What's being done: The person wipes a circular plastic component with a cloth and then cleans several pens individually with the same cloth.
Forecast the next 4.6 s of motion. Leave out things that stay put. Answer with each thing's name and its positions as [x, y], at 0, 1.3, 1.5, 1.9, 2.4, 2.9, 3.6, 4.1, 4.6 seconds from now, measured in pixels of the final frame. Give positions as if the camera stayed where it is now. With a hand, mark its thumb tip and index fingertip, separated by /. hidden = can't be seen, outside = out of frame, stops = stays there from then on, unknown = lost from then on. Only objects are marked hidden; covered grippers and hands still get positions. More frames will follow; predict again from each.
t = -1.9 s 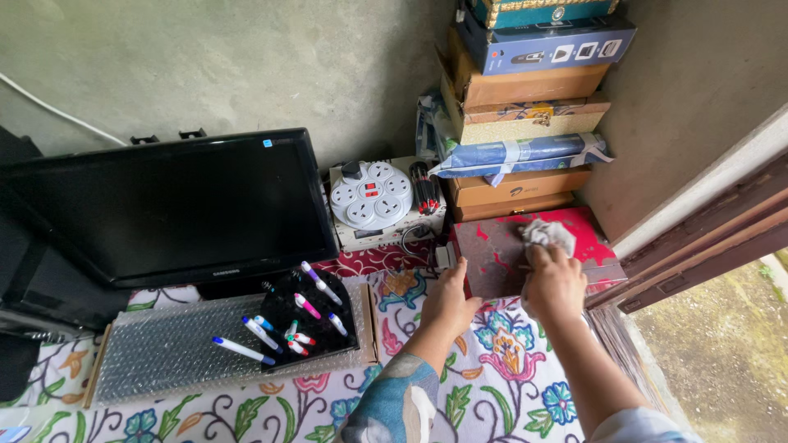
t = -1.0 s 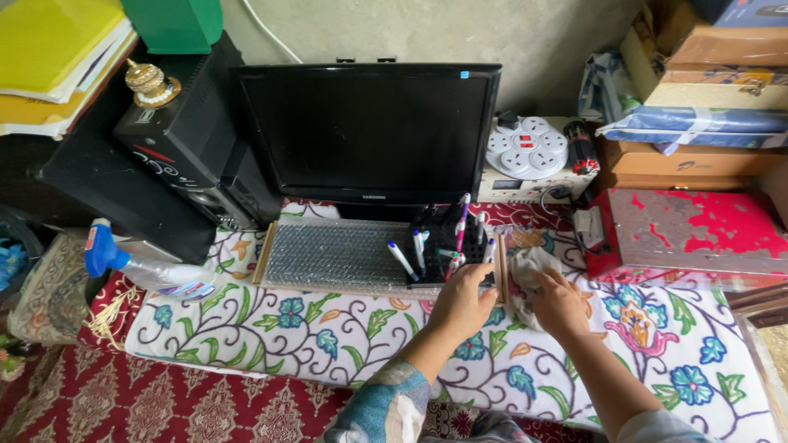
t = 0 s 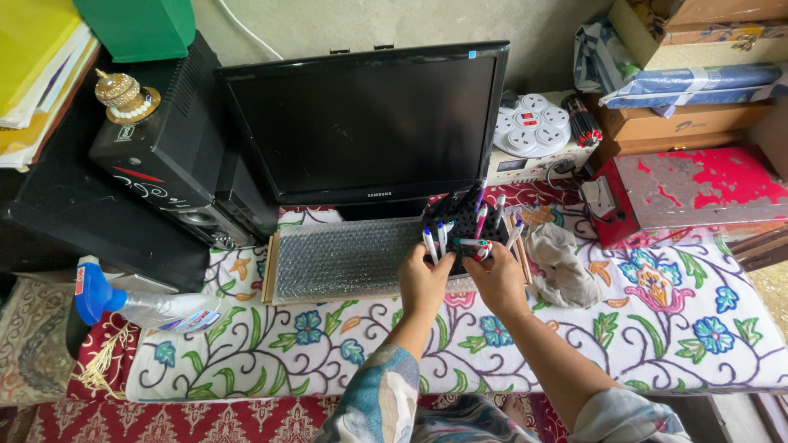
bunch of white, green and red pens: [451, 244] [541, 311] [533, 311] [514, 326] stops
pink and white pen: [480, 221] [480, 221] [480, 221] [480, 221] [480, 222] [494, 253] [510, 290] [495, 320] [495, 320]
white pen with violet cap: [513, 235] [513, 235] [513, 235] [515, 233] [495, 215] [517, 218] [550, 279] [546, 269] [546, 269]
left hand: [451, 254]/[439, 253] [525, 317]/[523, 309] [523, 309]/[523, 299] [492, 244]/[470, 221] [486, 230]/[483, 218] [482, 220]/[482, 216] [508, 298]/[502, 295] [455, 270]/[449, 271] [436, 250]/[426, 225]
right hand: [465, 260]/[477, 253] [540, 312]/[535, 320] [543, 310]/[554, 305] [499, 249]/[514, 236] [488, 227]/[488, 227] [501, 219]/[499, 208] [531, 289]/[530, 287] [495, 260]/[496, 240] [441, 226]/[447, 201]

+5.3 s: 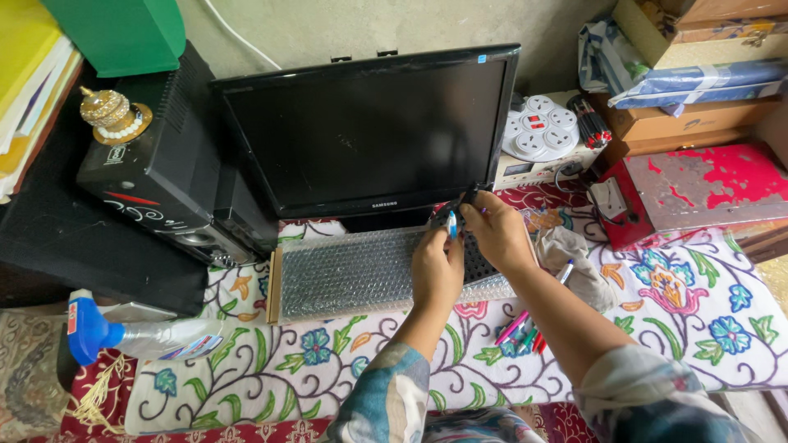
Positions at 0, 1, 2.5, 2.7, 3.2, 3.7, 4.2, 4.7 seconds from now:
grey-white cloth: [574, 265] [574, 265] [574, 265] [574, 265] [574, 265] [574, 265] [604, 233] [497, 233]
black perforated pen holder: [473, 244] [473, 244] [473, 244] [473, 244] [473, 244] [473, 244] [473, 244] [455, 241]
light blue pen: [452, 225] [577, 314] [563, 338] stops
purple pen: [492, 200] [492, 200] [552, 225] [570, 262] [569, 272] hidden hidden hidden
left hand: [458, 236]/[455, 230] [580, 317]/[573, 304] [539, 238]/[529, 235] [560, 273]/[549, 263] [559, 286]/[554, 278] [576, 273]/[572, 263] [538, 238]/[533, 228] [442, 244]/[420, 239]
right hand: [466, 210]/[465, 204] [593, 307]/[595, 301] [543, 238]/[547, 235] [561, 277]/[563, 273] [599, 283]/[599, 270] [629, 251]/[629, 250] [608, 243]/[620, 230] [488, 242]/[495, 216]

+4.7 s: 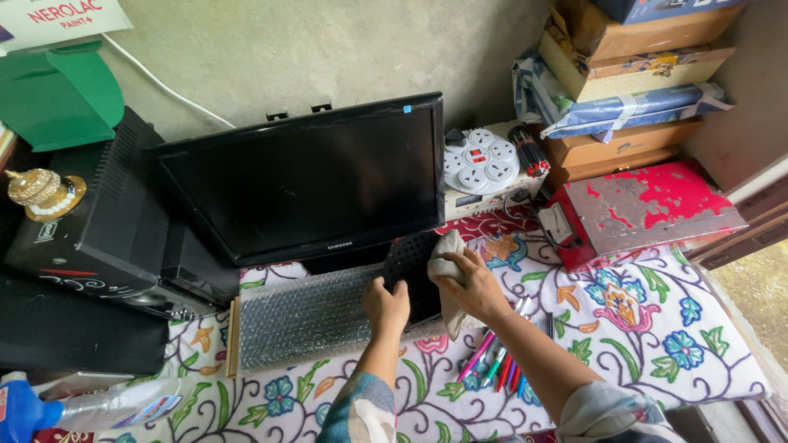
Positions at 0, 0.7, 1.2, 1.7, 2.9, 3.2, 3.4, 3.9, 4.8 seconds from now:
grey-white cloth: [448, 268] [480, 245] [440, 286] outside outside [268, 427] outside outside outside
black perforated pen holder: [415, 274] [452, 277] [422, 286] [379, 366] [241, 430] [243, 426] [260, 422] [258, 424] [275, 404]
left hand: [401, 280]/[379, 276] [422, 270]/[426, 260] [387, 294]/[389, 291] [310, 416]/[316, 393] outside outside outside/[202, 441] outside/[215, 440] [208, 433]/[231, 415]
right hand: [440, 279]/[446, 251] [473, 266]/[481, 235] [437, 330]/[429, 284] outside outside outside/[251, 437] outside outside outside

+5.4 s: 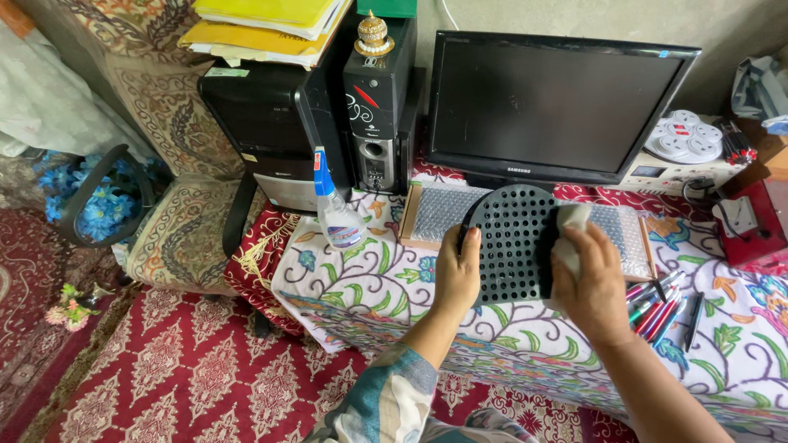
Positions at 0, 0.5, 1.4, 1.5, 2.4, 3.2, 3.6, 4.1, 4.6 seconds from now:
grey-white cloth: [569, 237] [537, 260] [567, 241] [530, 248] [501, 253] [525, 247] [542, 246] [506, 256] [513, 259]
black perforated pen holder: [512, 244] [542, 236] [521, 250] [529, 246] [528, 247] [514, 237] [517, 246] [538, 251] [524, 247]
left hand: [473, 232]/[474, 235] [491, 224]/[507, 227] [491, 242]/[493, 235] [477, 234]/[489, 234] [472, 243]/[480, 236] [468, 232]/[476, 229] [476, 234]/[483, 240] [477, 240]/[487, 238] [482, 236]/[484, 237]
right hand: [553, 265]/[562, 230] [542, 285]/[539, 251] [556, 241]/[572, 205] [523, 274]/[535, 235] [496, 288]/[505, 247] [517, 269]/[533, 230] [534, 263]/[551, 227] [506, 285]/[515, 247] [497, 319]/[511, 258]

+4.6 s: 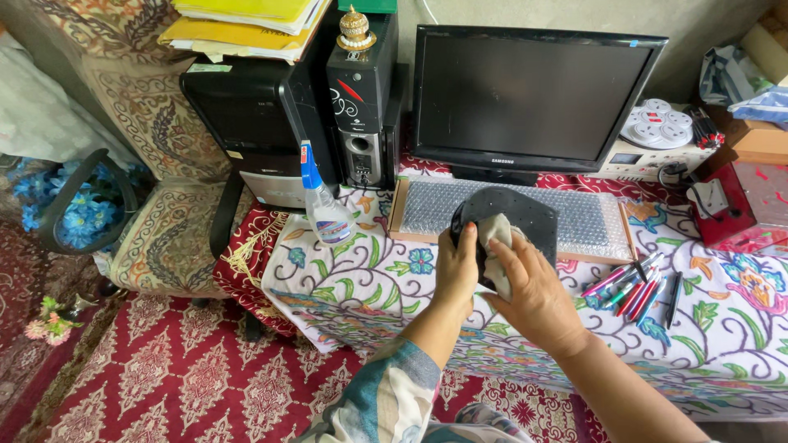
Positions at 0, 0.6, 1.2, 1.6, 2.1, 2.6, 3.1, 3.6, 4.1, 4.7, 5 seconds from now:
grey-white cloth: [496, 244] [582, 229] [519, 218] [523, 218] [553, 264] [492, 238] [504, 240] [534, 224] [679, 268] outside outside
black perforated pen holder: [507, 234] [520, 243] [531, 255] [513, 265] [506, 239] [512, 228] [493, 228] [524, 235] [583, 234] outside outside
left hand: [467, 225]/[468, 227] [490, 231]/[484, 252] [517, 260]/[496, 246] [510, 268]/[495, 238] [486, 244]/[479, 229] [475, 238]/[470, 229] [449, 243]/[466, 239] [492, 238]/[482, 230] [532, 222]/[531, 219] [744, 203]/[736, 204] [760, 206]/[741, 183]
right hand: [483, 303]/[494, 242] [561, 247]/[592, 216] [535, 258]/[528, 214] [550, 253]/[529, 219] [562, 248]/[562, 206] [501, 283]/[495, 241] [518, 278]/[507, 245] [544, 263]/[530, 223] [681, 280]/[680, 257] outside outside

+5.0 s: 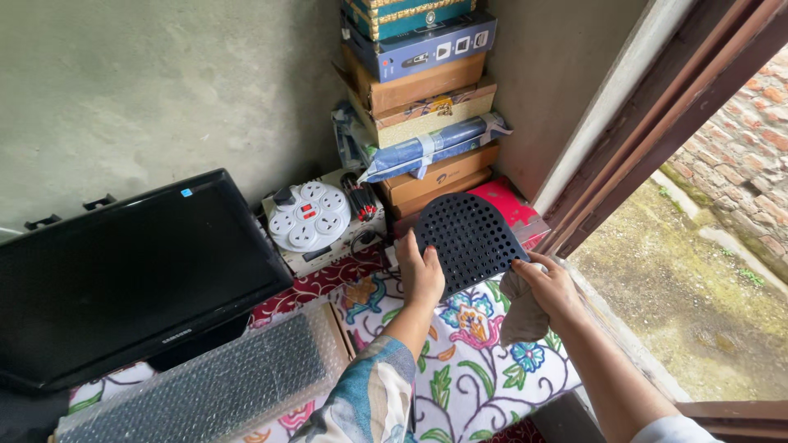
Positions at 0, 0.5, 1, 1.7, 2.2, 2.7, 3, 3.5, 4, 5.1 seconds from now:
grey-white cloth: [523, 309] [516, 293] [493, 334] [362, 332] [214, 421] outside outside outside outside outside
black perforated pen holder: [468, 242] [464, 231] [455, 228] stops
dark teal pen: [408, 395] [409, 402] [410, 410] [308, 420] [182, 433] outside outside outside outside outside
left hand: [430, 246]/[408, 230] [427, 240]/[410, 222] [419, 349]/[410, 349] [373, 346]/[381, 337] [211, 412]/[218, 399] outside outside outside outside outside
right hand: [519, 262]/[520, 256] [508, 249]/[514, 245] [493, 297]/[501, 290] [373, 364]/[376, 328] outside/[209, 411] outside outside outside outside outside

